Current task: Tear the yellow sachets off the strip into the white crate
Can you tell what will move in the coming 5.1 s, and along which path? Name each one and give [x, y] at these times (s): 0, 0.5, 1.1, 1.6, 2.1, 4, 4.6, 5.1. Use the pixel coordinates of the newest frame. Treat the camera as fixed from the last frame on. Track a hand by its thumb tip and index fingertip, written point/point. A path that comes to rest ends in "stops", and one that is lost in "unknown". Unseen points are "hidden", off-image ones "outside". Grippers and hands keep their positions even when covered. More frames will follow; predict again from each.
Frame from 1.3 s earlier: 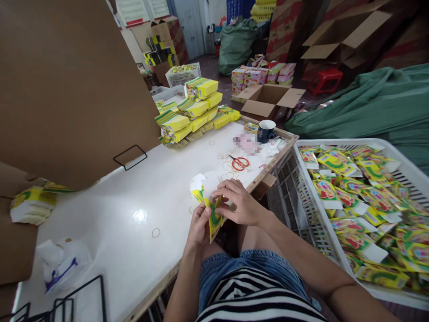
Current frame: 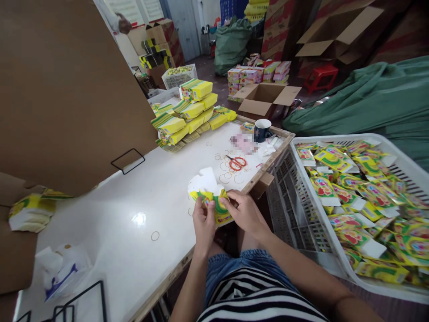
yellow crayon carton: [219, 206] [227, 218] [225, 207] [225, 206] [226, 209] hidden hidden hidden
yellow crayon carton: hidden hidden [201, 191] [201, 191] [201, 191] [220, 208] [222, 203] [234, 221]
left hand: [215, 202]/[209, 196] [223, 219]/[215, 200] [225, 209]/[217, 193] [225, 208]/[216, 189] [224, 209]/[216, 190] [209, 205]/[220, 195] [217, 202]/[212, 197] [228, 219]/[220, 203]
right hand: [221, 199]/[223, 205] [227, 200]/[225, 201] [229, 194]/[224, 194] [226, 199]/[221, 187] [227, 195]/[221, 191] unknown

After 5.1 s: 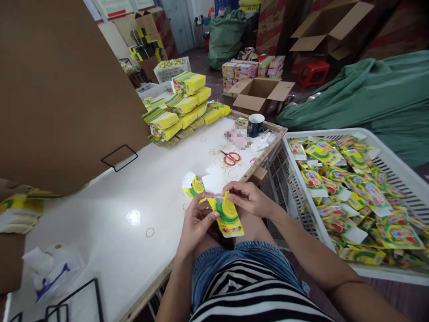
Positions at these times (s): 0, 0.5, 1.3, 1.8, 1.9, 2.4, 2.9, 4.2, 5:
yellow crayon carton: [227, 215] [225, 205] [223, 204] hidden hidden hidden hidden hidden hidden
yellow crayon carton: [194, 187] [194, 187] [194, 187] [200, 190] [200, 189] [196, 187] [210, 198] [229, 207] [227, 203]
left hand: [220, 213]/[212, 198] [222, 205]/[217, 191] [220, 203]/[214, 186] [213, 204]/[207, 190] [209, 203]/[207, 193] [208, 205]/[205, 192] [206, 202]/[211, 196] [226, 208]/[218, 190] [227, 205]/[220, 188]
right hand: [227, 197]/[223, 197] [230, 188]/[223, 190] [225, 194]/[220, 188] [288, 165]/[292, 154] [257, 175]/[257, 167] [209, 192]/[207, 189] [218, 198]/[218, 195] [232, 189]/[225, 188] [228, 198]/[223, 187]

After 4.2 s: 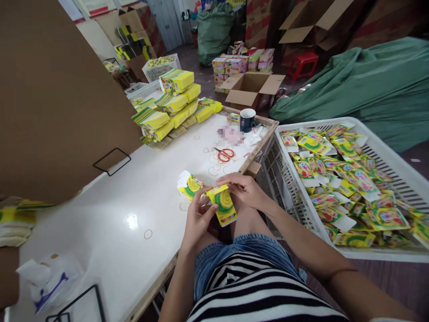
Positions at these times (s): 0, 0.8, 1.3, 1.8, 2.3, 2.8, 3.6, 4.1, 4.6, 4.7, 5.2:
yellow crayon carton: [190, 186] [190, 186] [190, 186] [192, 188] [211, 206] [209, 202] [220, 211] [215, 206] [218, 203] [217, 203] [227, 198]
left hand: [220, 205]/[212, 188] [221, 202]/[214, 186] [223, 201]/[217, 186] [206, 201]/[208, 196] [202, 204]/[208, 194] [205, 200]/[208, 194] [216, 209]/[202, 186] [215, 205]/[209, 194] [216, 206]/[212, 193] [218, 206]/[212, 191] [224, 195]/[213, 182]
right hand: [225, 186]/[218, 186] [222, 196]/[216, 185] [229, 188]/[222, 185] [219, 181]/[217, 182] [216, 197]/[219, 193] [214, 202]/[215, 199] [219, 192]/[217, 192] [221, 195]/[214, 194] [221, 199]/[215, 192] [223, 197]/[216, 189] [224, 189]/[222, 179]

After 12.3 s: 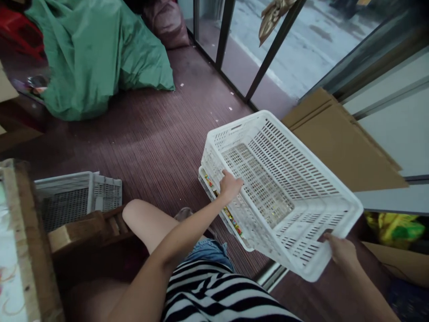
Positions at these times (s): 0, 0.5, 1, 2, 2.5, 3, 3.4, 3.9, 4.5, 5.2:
empty white plastic crate: [275, 190] [271, 201] [268, 200] [209, 183] [184, 176] [148, 226] stops
left hand: [239, 181]/[229, 174] [233, 199]/[222, 190] [228, 201]/[219, 194] unknown

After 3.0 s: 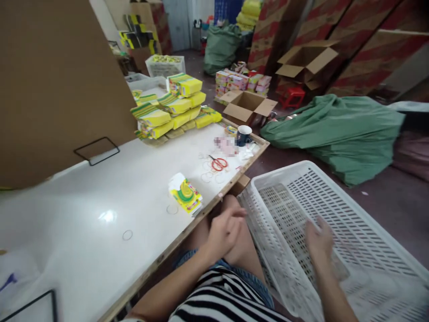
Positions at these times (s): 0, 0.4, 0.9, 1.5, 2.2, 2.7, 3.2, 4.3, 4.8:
yellow crayon carton: [186, 193] [183, 195] [183, 201] [200, 220] [222, 209] [220, 211] [217, 208] [272, 218] [272, 218]
left hand: [243, 222]/[247, 213] [185, 213]/[185, 201] [171, 210]/[170, 198] [197, 210]/[206, 202] [219, 213]/[212, 192] [218, 214]/[211, 194] [215, 208]/[212, 194] [200, 212]/[195, 195] [197, 211]/[186, 194]
right hand: [303, 217]/[306, 215] [185, 200]/[189, 196] [192, 195]/[194, 195] [206, 204]/[199, 194] [227, 203]/[222, 192] [222, 196]/[217, 184] [218, 202]/[214, 194] [199, 199]/[197, 194] [197, 199]/[194, 194]

